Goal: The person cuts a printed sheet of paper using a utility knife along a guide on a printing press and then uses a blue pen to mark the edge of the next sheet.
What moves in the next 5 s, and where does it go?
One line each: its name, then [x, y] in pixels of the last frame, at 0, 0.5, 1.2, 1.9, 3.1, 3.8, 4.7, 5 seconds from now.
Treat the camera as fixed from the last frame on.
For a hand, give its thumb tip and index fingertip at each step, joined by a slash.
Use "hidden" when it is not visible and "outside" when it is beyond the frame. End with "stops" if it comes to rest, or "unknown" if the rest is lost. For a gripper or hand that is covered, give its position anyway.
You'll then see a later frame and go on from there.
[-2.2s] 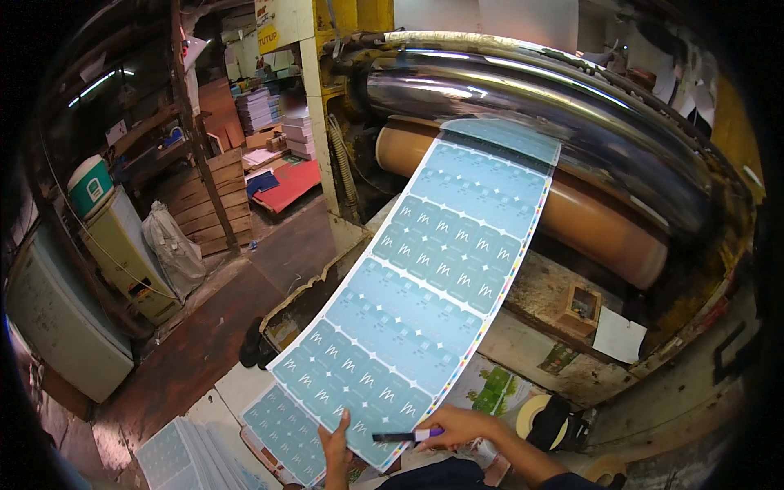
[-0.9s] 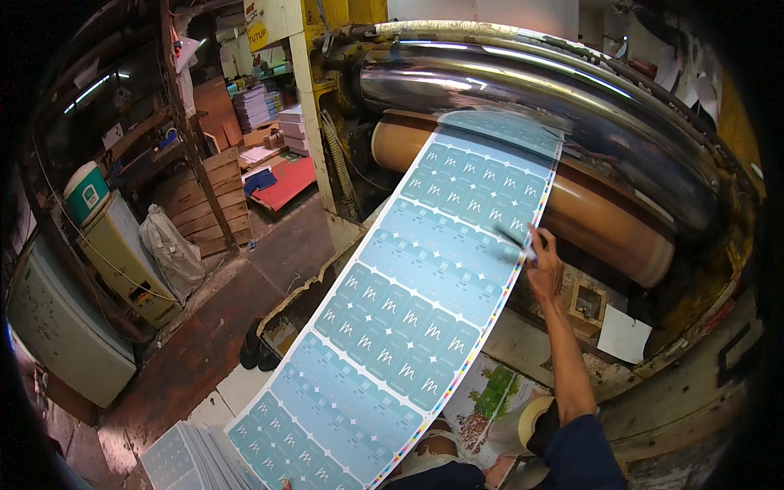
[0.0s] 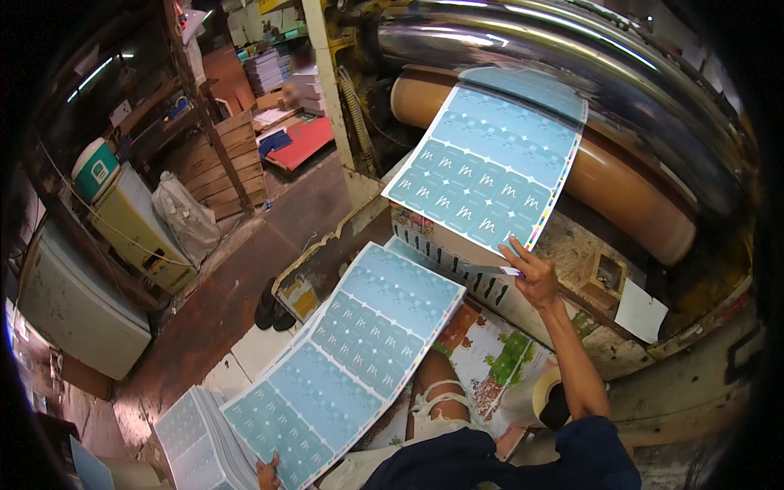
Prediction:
purple utility knife: [502, 271] [477, 308] [430, 357] [403, 398] [577, 171] [562, 167] [561, 148] [549, 183]
teal printed sheet: [347, 365] [353, 337] [351, 338] [323, 362] stops
teal printed sheet: [490, 165] [469, 194] [462, 216] [452, 219] [442, 250] [417, 283] [365, 342] [363, 341]
left hand: [275, 460]/[264, 461] [292, 412]/[275, 406] [342, 442]/[293, 428] [380, 326]/[376, 317] [344, 396]/[332, 383] [322, 435]/[305, 421] [278, 459]/[268, 455] [297, 436]/[290, 432]
right hand: [519, 273]/[502, 246] [497, 310]/[478, 286] [459, 360]/[439, 332] [431, 395]/[411, 378] [578, 153]/[570, 162] [567, 177]/[570, 147] [562, 162]/[555, 156] [541, 197]/[534, 186]

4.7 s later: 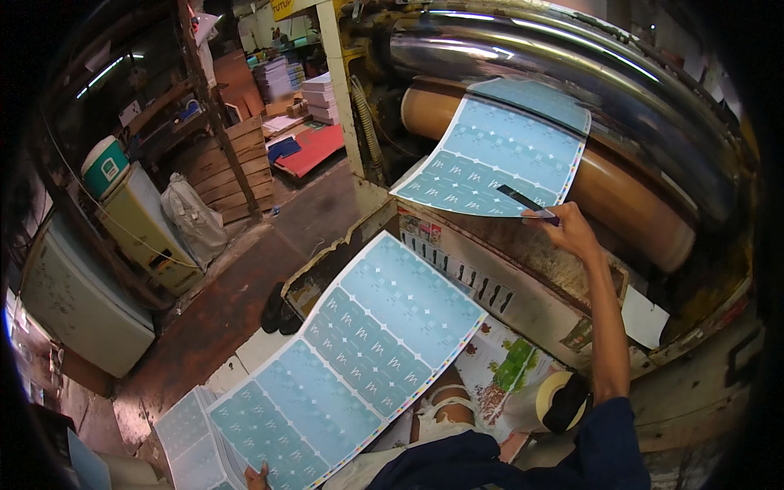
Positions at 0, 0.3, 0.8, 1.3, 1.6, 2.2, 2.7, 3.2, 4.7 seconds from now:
purple utility knife: [534, 207] [509, 252] [429, 355] [401, 399] [374, 423] [371, 432] [519, 321] [548, 257] [480, 278]
teal printed sheet: [347, 365] [345, 364] [331, 360] [322, 364] [297, 393] [257, 426] [257, 426] hidden hidden
teal printed sheet: [496, 165] [462, 202] [381, 301] [366, 304] [365, 314] [393, 301] [396, 309] [378, 339] [315, 393]
left hand: [263, 462]/[255, 457] [282, 443]/[276, 438] [294, 422]/[267, 413] [307, 448]/[273, 430] [330, 427]/[303, 414] [339, 410]/[333, 396] [320, 428]/[311, 416] [295, 448]/[284, 436] [247, 477]/[243, 474]
right hand: [533, 223]/[527, 215] [499, 267]/[493, 255] [426, 362]/[421, 346] [396, 401]/[388, 385] [378, 424]/[364, 407] [381, 450]/[376, 434] [523, 315]/[519, 308] [547, 252]/[541, 259] [500, 292]/[484, 280]

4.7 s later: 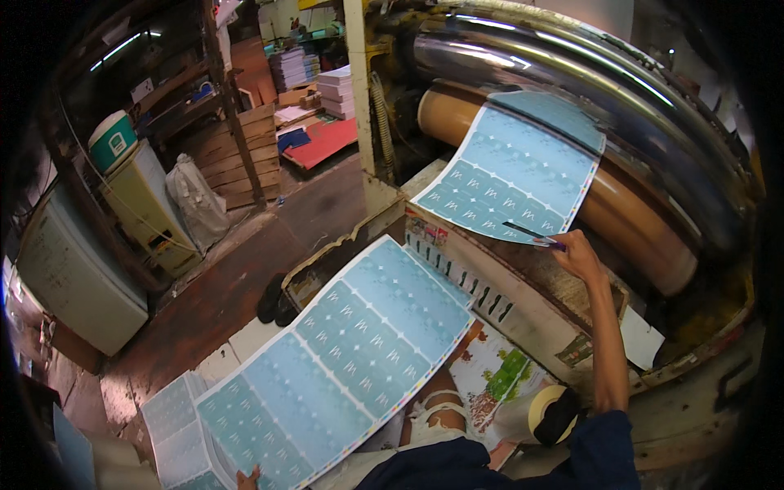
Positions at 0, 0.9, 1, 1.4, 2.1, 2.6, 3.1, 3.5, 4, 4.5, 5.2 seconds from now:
purple utility knife: [539, 236] [518, 313] [514, 318] [505, 338] [440, 408] [403, 410] [499, 300] [596, 227] [585, 238] [562, 209] [544, 236]
teal printed sheet: [337, 374] [356, 348] [362, 342] [364, 344] [337, 376] [308, 377] hidden hidden hidden hidden hidden
teal printed sheet: [514, 178] [500, 205] [499, 212] [487, 228] [480, 258] [465, 253] [435, 274] [418, 296] [406, 328] [378, 343] [357, 342]
teal printed sheet: hidden hidden hidden hidden hidden hidden hidden [532, 122] [531, 142] [528, 134] [521, 153]
left hand: [253, 465]/[247, 461] [283, 425]/[275, 420] [294, 422]/[285, 416] [302, 415]/[269, 405] [357, 425]/[319, 404] [376, 383]/[366, 370] [332, 405]/[319, 393] [311, 418]/[299, 406] [301, 440]/[285, 429] [281, 449]/[277, 444] [281, 431]/[269, 427]
right hand: [557, 250]/[543, 238] [526, 317]/[510, 299] [524, 323]/[508, 304] [517, 343]/[496, 324] [467, 410]/[449, 387] [428, 414]/[420, 399] [505, 318]/[501, 307] [597, 209]/[592, 213] [583, 220]/[579, 226] [570, 208]/[553, 182] [550, 241]/[536, 225]

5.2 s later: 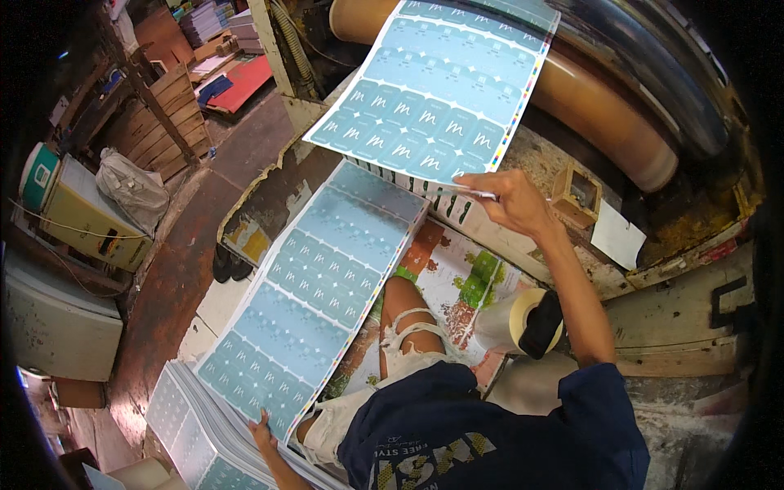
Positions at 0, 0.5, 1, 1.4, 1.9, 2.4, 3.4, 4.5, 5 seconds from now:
purple utility knife: [472, 192] [463, 271] [436, 296] [543, 260] [586, 334] [584, 319] [521, 153] [487, 160] [479, 200]
teal printed sheet: [309, 300] [322, 285] [298, 313] [276, 333] [276, 333] [276, 333] [276, 333] [276, 333] hidden
teal printed sheet: [435, 92] [424, 165] [483, 89] [444, 132] [381, 215] [372, 217] [342, 257] [316, 311] [324, 273]
teal printed sheet: hidden hidden hidden hidden hidden hidden [452, 57] [455, 90] [440, 96]
left hand: [264, 411]/[254, 409] [290, 383]/[251, 376] [327, 356]/[274, 339] [348, 258]/[331, 245] [310, 333]/[300, 319] [285, 359]/[270, 346] [265, 403]/[249, 393] [264, 428]/[253, 421] [271, 363]/[252, 360]
right hand: [481, 197]/[461, 180] [483, 271]/[456, 252] [457, 295]/[428, 266] [526, 268]/[523, 269] [568, 332]/[571, 328] [580, 298]/[572, 311] [522, 133]/[513, 133] [499, 168]/[482, 157] [488, 205]/[466, 187]

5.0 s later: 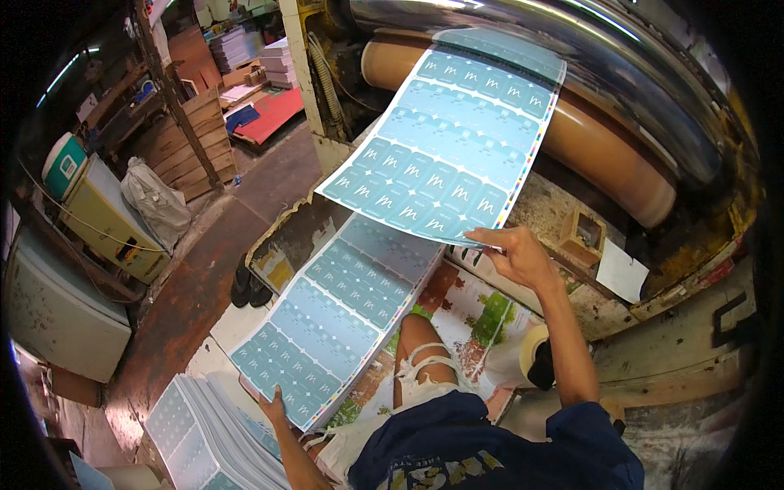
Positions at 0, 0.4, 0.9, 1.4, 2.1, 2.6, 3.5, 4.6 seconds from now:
purple utility knife: [484, 245] [480, 287] [427, 330] [601, 344] [620, 383] [631, 372] [517, 227] [434, 308]
teal printed sheet: [339, 306] [343, 314] [307, 325] stops
teal printed sheet: [451, 147] [462, 166] [428, 190] [404, 207] [414, 270] [393, 295] [345, 319] [308, 369]
teal printed sheet: hidden hidden hidden hidden hidden [500, 101] [469, 121] [398, 253]
left hand: [280, 386]/[262, 381] [337, 409]/[288, 392] [347, 278]/[358, 269] [321, 316]/[310, 304] [303, 397]/[294, 384] [285, 416]/[279, 406] [247, 433]/[236, 423] [257, 442]/[254, 439]
right hand: [493, 250]/[472, 232] [491, 295]/[470, 270] [444, 335]/[422, 310] [584, 341]/[588, 341] [606, 372]/[608, 385] [635, 348]/[623, 360] [517, 206]/[507, 212] [440, 314]/[419, 301]

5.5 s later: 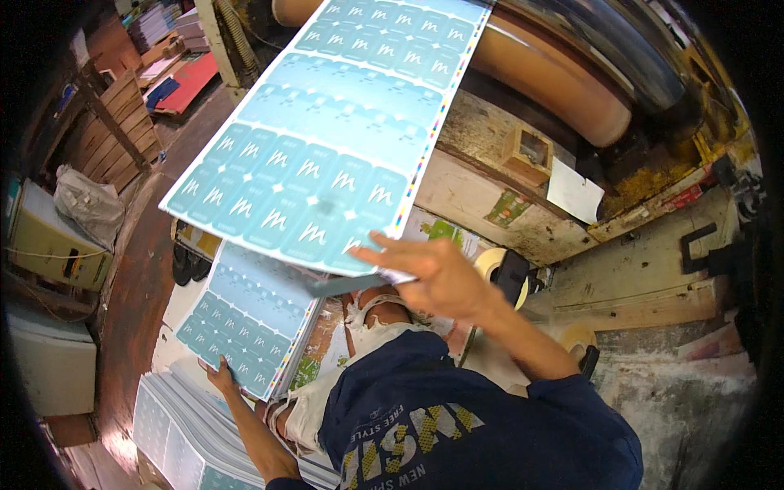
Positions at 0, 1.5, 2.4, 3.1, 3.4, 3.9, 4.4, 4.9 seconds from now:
purple utility knife: [380, 279] [525, 56] [572, 310] [474, 108] [472, 84] [460, 17] [478, 19] [476, 34]
teal printed sheet: [251, 312] hidden hidden hidden hidden [358, 28] hidden hidden
teal printed sheet: [337, 135] [350, 108] [262, 300] [278, 267] [281, 271] [256, 269] [285, 186] [289, 175]
teal printed sheet: hidden hidden [372, 40] [394, 32] [397, 33] outside outside outside
left hand: [224, 356]/[212, 352] [282, 274]/[260, 274] [205, 469]/[194, 463] [220, 448]/[204, 450] [215, 445]/[204, 446] [223, 440]/[210, 439] [239, 292]/[230, 297] [305, 301]/[242, 282]
right hand: [400, 280]/[358, 252] [527, 62]/[504, 84] [541, 305]/[548, 301] [469, 91]/[466, 93] [459, 87]/[463, 75] [472, 23]/[455, 10] [480, 24]/[462, 8] [466, 41]/[455, 29]

